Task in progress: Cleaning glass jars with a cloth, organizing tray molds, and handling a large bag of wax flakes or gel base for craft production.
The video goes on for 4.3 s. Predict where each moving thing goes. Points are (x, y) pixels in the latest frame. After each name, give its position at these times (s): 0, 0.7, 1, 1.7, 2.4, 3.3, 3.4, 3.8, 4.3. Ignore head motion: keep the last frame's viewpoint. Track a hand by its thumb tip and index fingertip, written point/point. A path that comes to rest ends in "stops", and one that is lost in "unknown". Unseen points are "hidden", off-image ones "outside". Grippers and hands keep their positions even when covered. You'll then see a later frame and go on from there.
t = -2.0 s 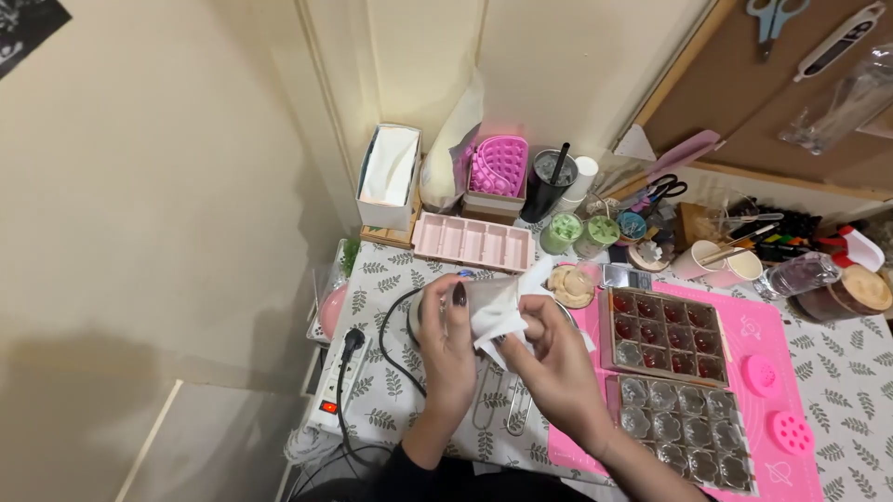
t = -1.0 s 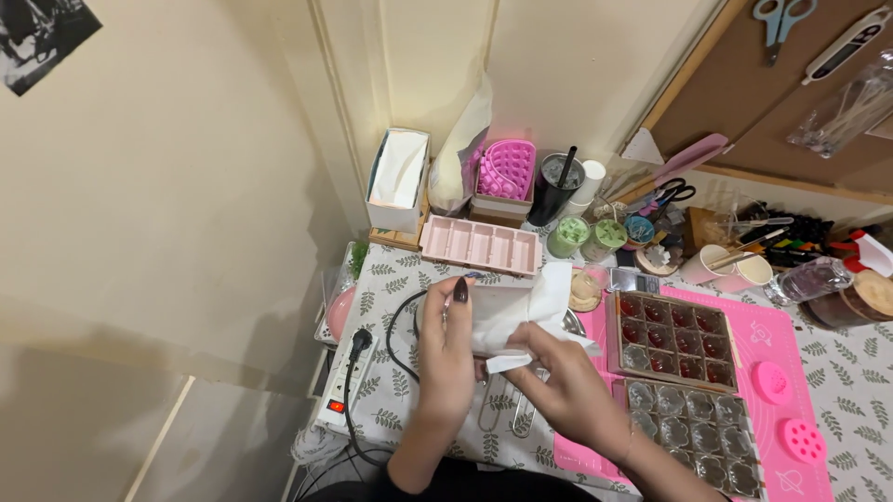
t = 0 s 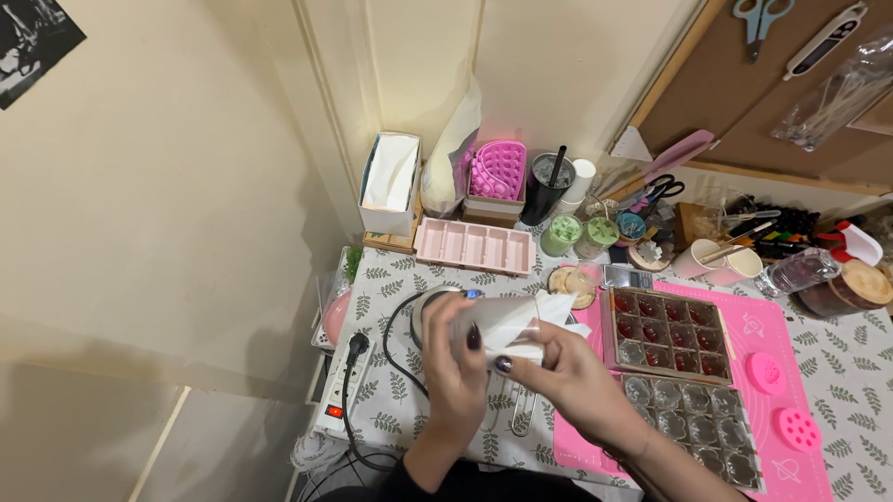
clear plastic cylindrical candle mold: hidden (465, 323) (464, 330) (459, 325) (455, 326) (415, 336) (414, 347) (402, 351) (374, 347)
white paper tissue: (536, 323) (521, 315) (518, 320) (504, 313) (505, 322) (498, 424) (472, 428) stops
left hand: (470, 334)/(466, 303) (466, 316)/(462, 304) (468, 328)/(470, 305) (426, 291)/(477, 321) (452, 318)/(452, 296) (363, 324)/(416, 320) (369, 339)/(425, 334) (405, 371)/(435, 341) (375, 373)/(435, 325)
right hand: (508, 364)/(496, 339) (497, 367)/(485, 339) (496, 361)/(486, 334) (494, 352)/(485, 322) (508, 348)/(494, 325) (486, 357)/(467, 312) (470, 354)/(451, 321) (477, 348)/(461, 334) (461, 380)/(448, 359)

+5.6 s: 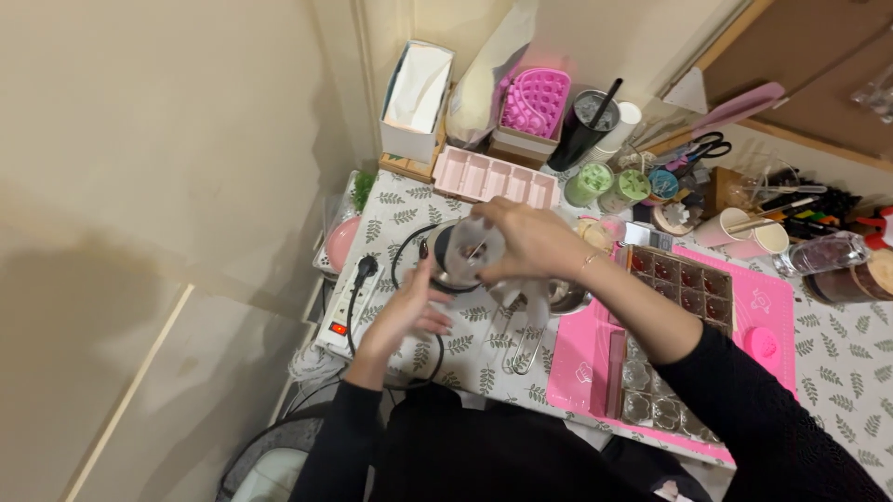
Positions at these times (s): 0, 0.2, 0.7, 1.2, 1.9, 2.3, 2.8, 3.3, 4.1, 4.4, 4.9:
clear plastic cylindrical candle mold: (473, 250) (484, 232) (482, 231) (470, 202) stops
white paper tissue: (525, 296) (543, 283) (526, 287) (530, 293) (525, 323) (513, 324) (566, 339) (618, 384) (625, 411) (640, 391) (729, 392)
left hand: (424, 258)/(431, 276) (400, 272)/(391, 279) (388, 300)/(381, 296) (397, 300)/(388, 293) (515, 329)/(515, 311) (493, 289)/(498, 287) (534, 300)/(541, 296) (585, 312)/(614, 307) (619, 372)/(624, 373) (666, 378)/(659, 373) (674, 343)/(658, 302)
right hand: (485, 276)/(476, 215) (496, 255)/(491, 200) (490, 258)/(492, 207) (498, 265)/(507, 201) (569, 288)/(541, 275) (555, 330)/(546, 283) (633, 357)/(615, 338) (709, 390)/(691, 390) (670, 411)/(656, 404) (676, 403)/(676, 404) (738, 406)/(736, 397)

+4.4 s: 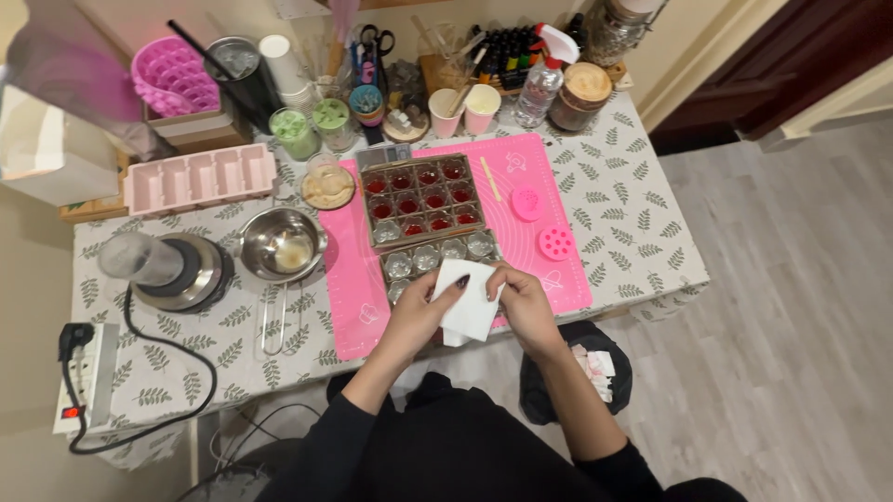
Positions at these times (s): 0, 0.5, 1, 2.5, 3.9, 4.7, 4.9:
white paper tissue: (466, 300) (574, 233) (585, 245) (575, 267) stops
cardboard tray of red-filled glass jars: (421, 198) (421, 198) (421, 198) (380, 202) (604, 139) (586, 145) (586, 145)
left hand: (460, 285)/(464, 279) (467, 241)/(444, 208) (364, 283)/(356, 271) (333, 239)/(333, 237) (547, 170)/(533, 157) stops
right hand: (494, 293)/(489, 297) (582, 242)/(581, 233) (590, 245)/(618, 235) (451, 203)/(441, 211) (657, 145)/(640, 153) (635, 144)/(623, 154) (638, 144)/(630, 151)

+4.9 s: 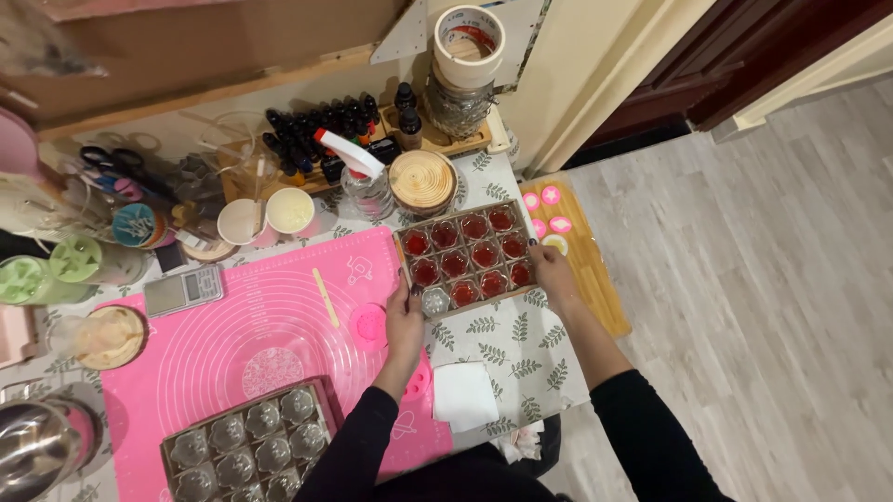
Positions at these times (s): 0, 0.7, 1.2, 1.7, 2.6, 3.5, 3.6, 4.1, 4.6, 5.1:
white paper tissue: (465, 395) (464, 372) (379, 447) (355, 427) hidden (573, 338) (573, 337) (541, 351) (307, 443) (161, 492)
cardboard tray of empty glass jars: (251, 448) (251, 448) (285, 450) (274, 453) (466, 393) (504, 347) (506, 346) (472, 348) stops
left hand: (416, 293)/(405, 272) (145, 447)/(138, 433) (198, 464)/(207, 453) (199, 496)/(209, 466) (385, 436)/(386, 417) (453, 381)/(449, 371) (452, 382)/(447, 372) (400, 377)/(395, 380) (280, 447)/(297, 445) outside/(123, 496)
right hand: (533, 247)/(529, 249) (470, 369)/(504, 351) (377, 428)/(377, 400) (339, 442)/(351, 425) (547, 382)/(552, 385) (571, 336)/(575, 328) (572, 337)/(575, 329) (552, 329)/(551, 303) (297, 444)/(294, 425) (167, 481)/(161, 475)

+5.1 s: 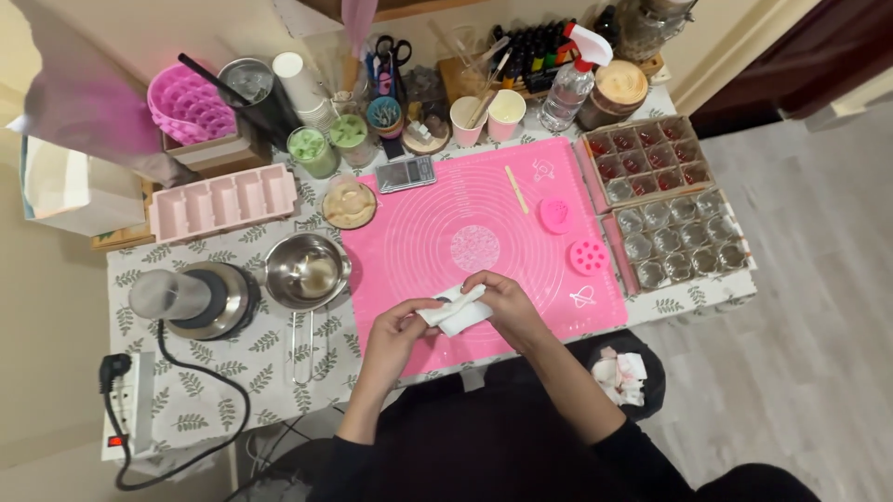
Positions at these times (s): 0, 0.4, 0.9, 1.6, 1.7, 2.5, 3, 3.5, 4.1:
white paper tissue: (456, 310) (416, 313) (435, 286) (478, 289) (492, 294) (549, 296) (508, 309) (551, 299) hidden
round pink silicone mold with holes: (587, 257) (587, 257) (587, 257) (587, 257) (587, 257) (587, 257) (539, 270) (565, 298) hidden
left hand: (427, 316)/(439, 302) (387, 314)/(392, 324) (419, 296)/(427, 304) (467, 303)/(453, 304) (476, 302)/(464, 298) (520, 296)/(524, 284) (491, 308)/(490, 296) (550, 307)/(555, 296) (406, 336)/(420, 355)
right hand: (473, 295)/(465, 290) (445, 296)/(437, 293) (460, 279)/(457, 264) (489, 293)/(481, 272) (504, 290)/(495, 272) (579, 302)/(560, 289) (559, 291)/(562, 246) (578, 314)/(593, 267) (542, 302)/(544, 269)

